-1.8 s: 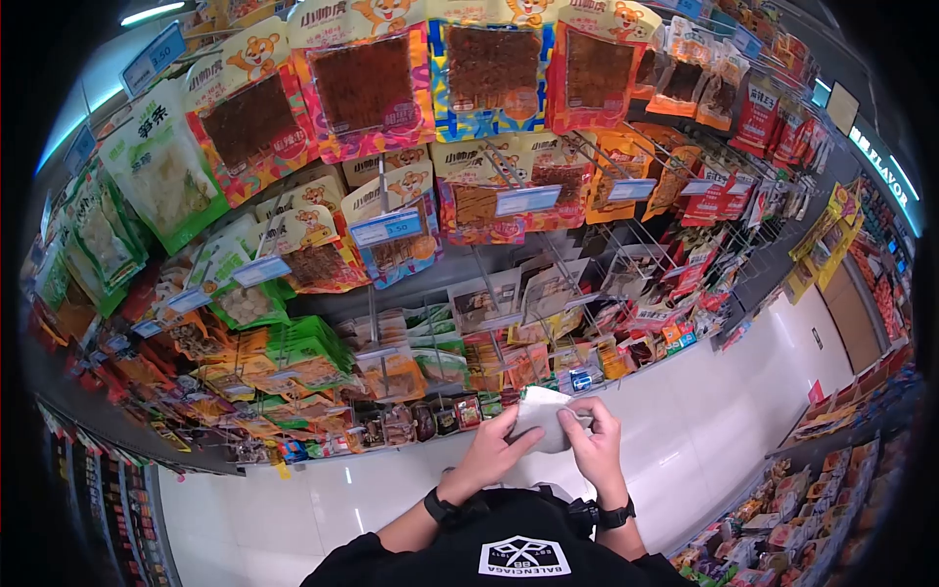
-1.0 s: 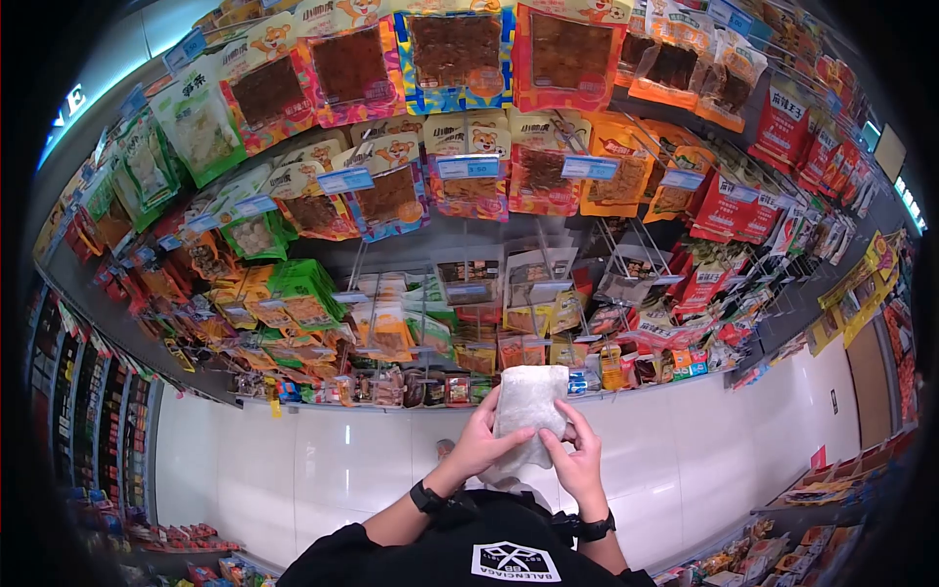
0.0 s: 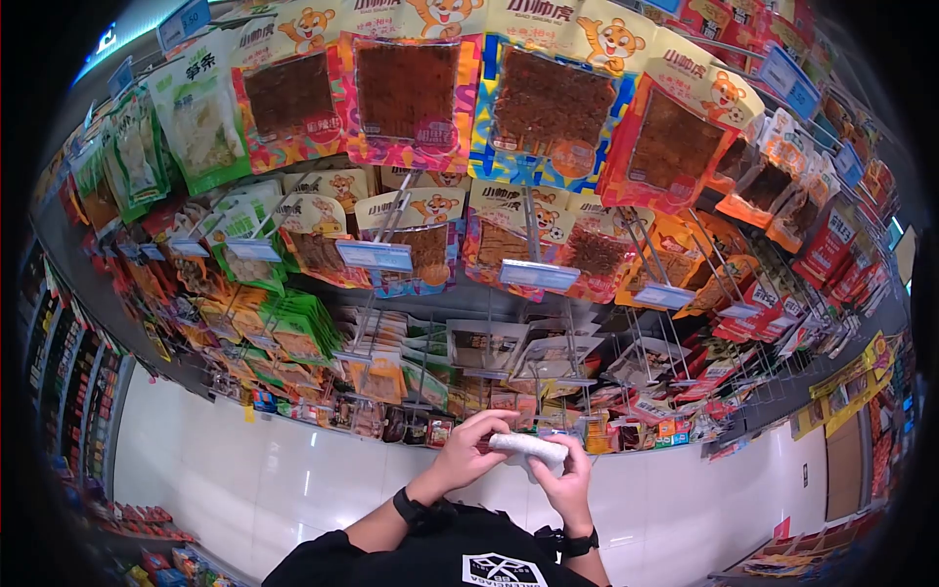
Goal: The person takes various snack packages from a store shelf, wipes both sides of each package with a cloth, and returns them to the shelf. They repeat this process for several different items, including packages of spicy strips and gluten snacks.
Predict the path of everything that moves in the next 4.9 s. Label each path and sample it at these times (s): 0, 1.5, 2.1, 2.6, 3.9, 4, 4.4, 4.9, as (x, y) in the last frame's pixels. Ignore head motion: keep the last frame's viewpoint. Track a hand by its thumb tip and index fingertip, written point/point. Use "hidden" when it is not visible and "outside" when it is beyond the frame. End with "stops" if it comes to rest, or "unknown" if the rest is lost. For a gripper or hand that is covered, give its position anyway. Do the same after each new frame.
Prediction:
white cloth: (530, 448) (527, 292) (540, 345) (594, 407) (646, 560) (644, 570) outside (555, 586)
multicolored snack pack with soccer tiger: (509, 242) (514, 242) (519, 314) (526, 377) (598, 541) (597, 553) (582, 552) (517, 565)
left hand: (509, 451)/(510, 431) (488, 266)/(463, 240) (485, 310)/(489, 295) (484, 371)/(498, 373) (559, 555)/(573, 537) (564, 568)/(575, 551) outside/(546, 550) (501, 577)/(516, 555)
right hand: (529, 462)/(545, 439) (544, 284)/(546, 273) (558, 335)/(558, 329) (614, 411)/(620, 397) (649, 565)/(647, 549) (635, 577)/(635, 558) outside/(610, 576) outside

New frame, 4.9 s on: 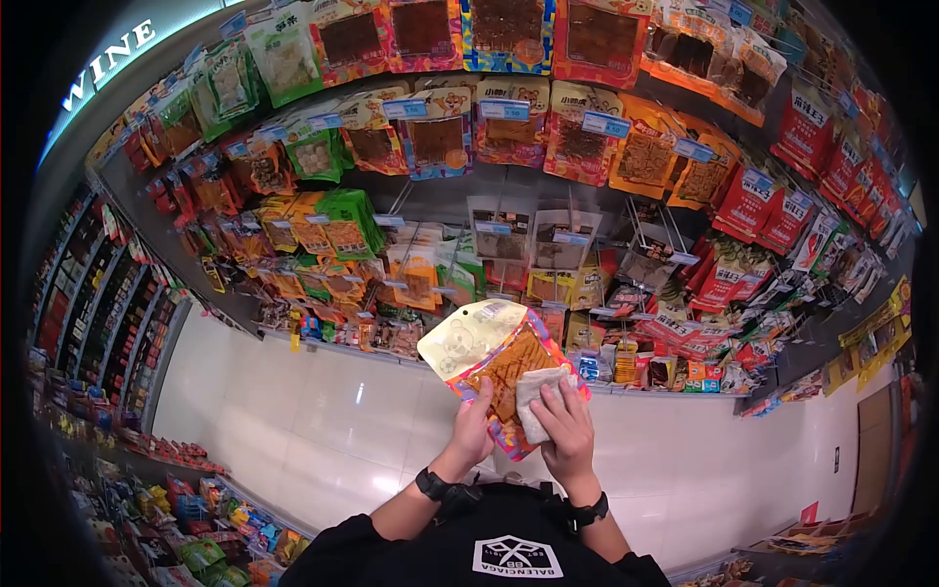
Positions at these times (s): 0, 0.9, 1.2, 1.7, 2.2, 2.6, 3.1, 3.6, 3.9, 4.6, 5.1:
white cloth: (538, 401) (546, 398) (555, 400) (537, 415) (594, 439) (603, 397) (589, 387) (668, 405) (594, 316) (534, 252) (573, 200)
multicolored snack pack with soccer tiger: (503, 373) (530, 410) (536, 416) (574, 404) (518, 407) (536, 411) (493, 386) (478, 341) (528, 315) (511, 250) (524, 210)
left hand: (485, 378)/(504, 366) (538, 437)/(546, 412) (542, 449)/(551, 427) (529, 457)/(534, 445) (502, 437)/(510, 426) (520, 425)/(521, 415) (483, 388)/(487, 376) (470, 348)/(468, 342) (510, 311)/(518, 303) (490, 241)/(501, 227) (474, 165)/(486, 161)
right hand: (547, 429)/(529, 406) (548, 435)/(536, 396) (556, 434)/(542, 399) (551, 444)/(536, 412) (603, 450)/(595, 427) (610, 395)/(598, 383) (581, 395)/(589, 384) (674, 405)/(677, 402) (580, 317)/(578, 308) (510, 247)/(523, 239) (544, 193)/(550, 188)

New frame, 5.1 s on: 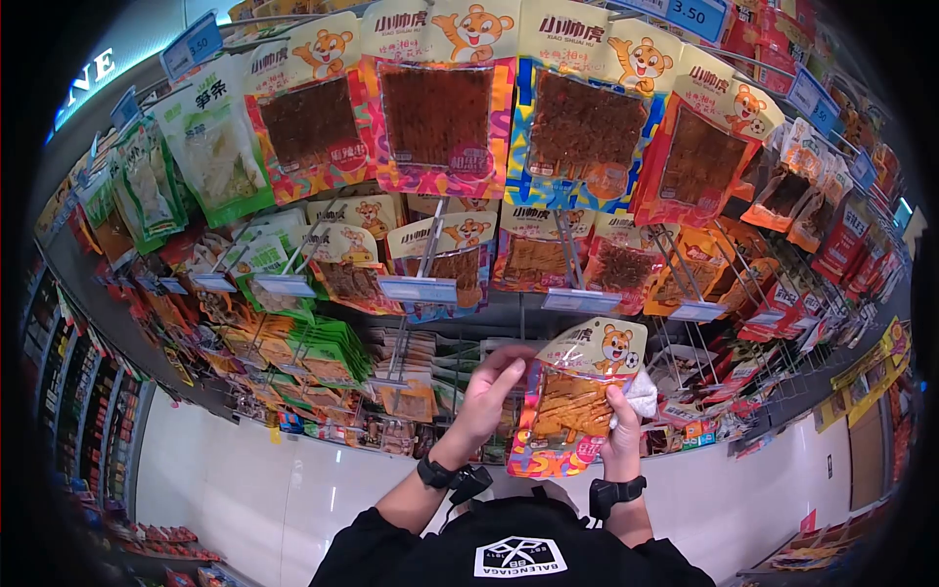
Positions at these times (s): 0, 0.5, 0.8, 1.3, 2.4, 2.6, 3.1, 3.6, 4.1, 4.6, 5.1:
white cloth: (638, 396) (634, 369) (630, 358) (622, 348) (659, 305) (662, 316) (677, 420) (602, 546) (615, 544) outside outside
multicolored snack pack with soccer tiger: (575, 399) (574, 372) (572, 357) (573, 346) (545, 281) stops
red-orange snack pack with fishing tiger: (625, 266) (625, 266) (625, 266) (625, 266) (621, 278) (626, 287) (650, 361) (583, 480) (567, 523) (614, 582) outside
left hand: (525, 370)/(537, 354) (554, 344)/(558, 321) (557, 340)/(557, 325) (565, 324)/(572, 292) (608, 300)/(584, 274) (608, 312)/(601, 299) (618, 397)/(621, 384) (554, 487)/(571, 462) (540, 516)/(559, 507) (590, 584)/(607, 564) outside
right hand: (608, 393)/(604, 366) (594, 368)/(598, 341) (585, 353)/(590, 330) (579, 344)/(593, 317) (645, 303)/(643, 291) (654, 316)/(653, 303) (663, 429)/(663, 416) (590, 541)/(599, 533) (608, 543)/(631, 528) outside outside

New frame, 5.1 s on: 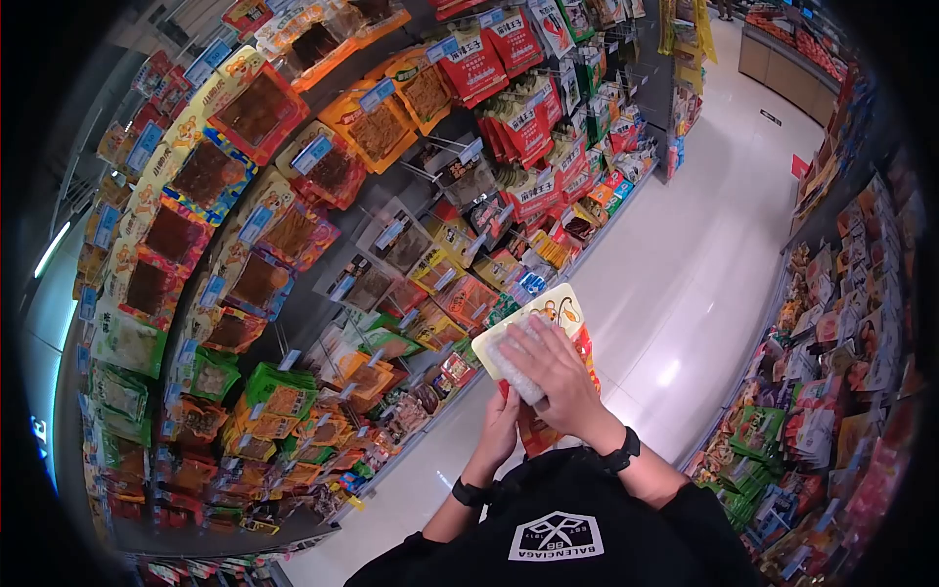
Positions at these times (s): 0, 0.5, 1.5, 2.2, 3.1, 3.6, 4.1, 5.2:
white cloth: (519, 361) (493, 393) (552, 315) (472, 363) (407, 317) (371, 337) (397, 281) (435, 197)
red-orange snack pack with fishing tiger: (540, 360) (504, 344) (450, 333) (431, 306) (417, 323) (340, 318) (352, 274) (395, 183)
left hand: (513, 389)/(528, 377) (464, 376)/(484, 353) (407, 360)/(427, 332) (418, 337)/(445, 315) (398, 334)/(419, 318) (323, 338)/(344, 316) (361, 286)/(373, 277) (336, 186)/(331, 171)
right hand: (532, 382)/(506, 341) (513, 412)/(480, 387) (549, 315)/(540, 306) (494, 382)/(462, 368) (424, 329)/(389, 305) (384, 358)/(356, 337) (396, 290)/(386, 274) (420, 187)/(421, 176)

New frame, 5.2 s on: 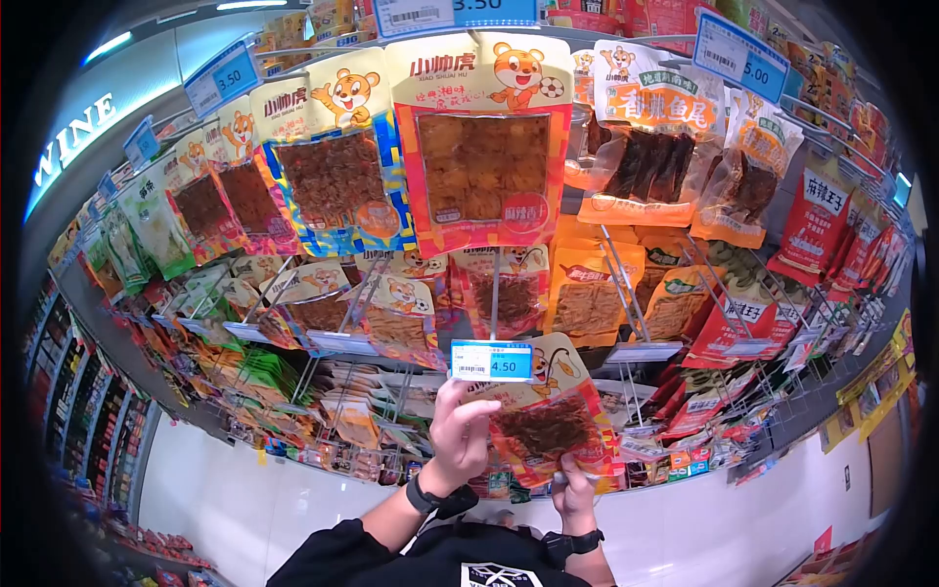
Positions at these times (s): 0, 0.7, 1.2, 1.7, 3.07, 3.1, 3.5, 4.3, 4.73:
white cloth: (562, 481) hidden hidden (554, 419) (602, 435) (602, 436) (613, 460) (620, 512) (684, 481)
red-orange snack pack with fishing tiger: (547, 415) (538, 397) (523, 376) (512, 317) (499, 294) stops
orange gluten snack pack: (591, 298) (591, 298) (591, 298) (591, 298) (593, 297) (594, 297) (587, 325) (594, 458) (582, 484)
left hand: (483, 412)/(495, 400) (518, 394)/(520, 361) (520, 372)/(530, 338) (532, 327)/(529, 283) (569, 325)/(553, 303) (569, 324)/(555, 306) (570, 333)/(572, 334) (568, 457)/(575, 436) (565, 487)/(577, 476)
right hand: (562, 458)/(576, 435) (552, 439)/(562, 412) (534, 434)/(540, 409) (547, 428)/(549, 411) (592, 437)/(599, 422) (593, 439)/(600, 424) (608, 462)/(615, 451) (621, 506)/(622, 493) (674, 482)/(690, 460)

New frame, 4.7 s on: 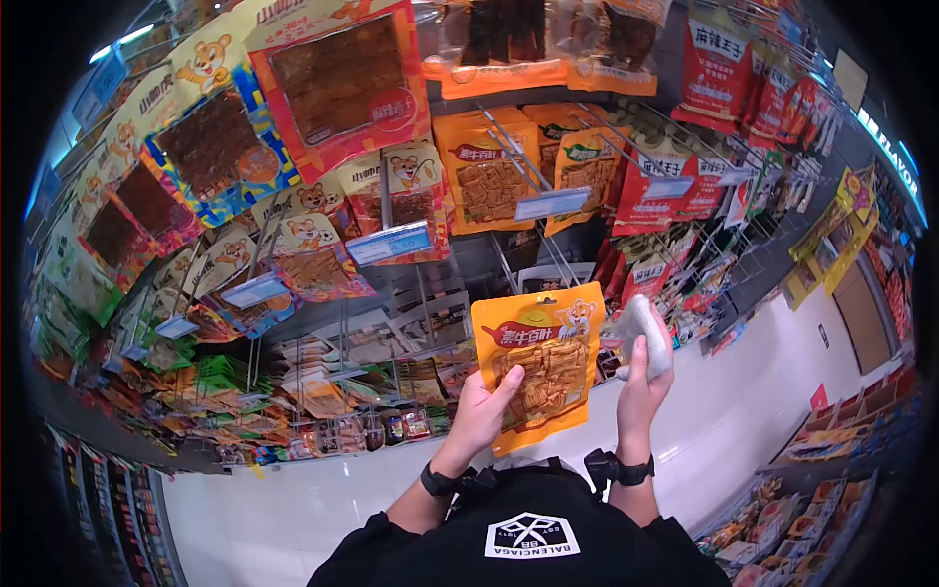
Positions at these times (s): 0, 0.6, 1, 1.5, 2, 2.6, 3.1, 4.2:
white cloth: (646, 336) (560, 383) (509, 415) (578, 378) (590, 389) (527, 409) (519, 402) (534, 425)
orange gluten snack pack: (538, 367) (526, 370) (531, 377) (469, 381) (504, 368) (480, 341) (506, 352) (509, 435)
left hand: (520, 372)/(530, 360) (499, 372)/(513, 355) (480, 384)/(500, 370) (409, 379)/(431, 354) (472, 380)/(461, 352) (450, 365)/(475, 346) (478, 369)/(499, 356) (499, 445)/(502, 430)
right hand: (636, 339)/(645, 314) (557, 403)/(556, 363) (523, 437)/(499, 404) (572, 386)/(571, 364) (553, 396)/(556, 368) (529, 422)/(519, 394) (523, 416)/(509, 387) (544, 434)/(524, 405)

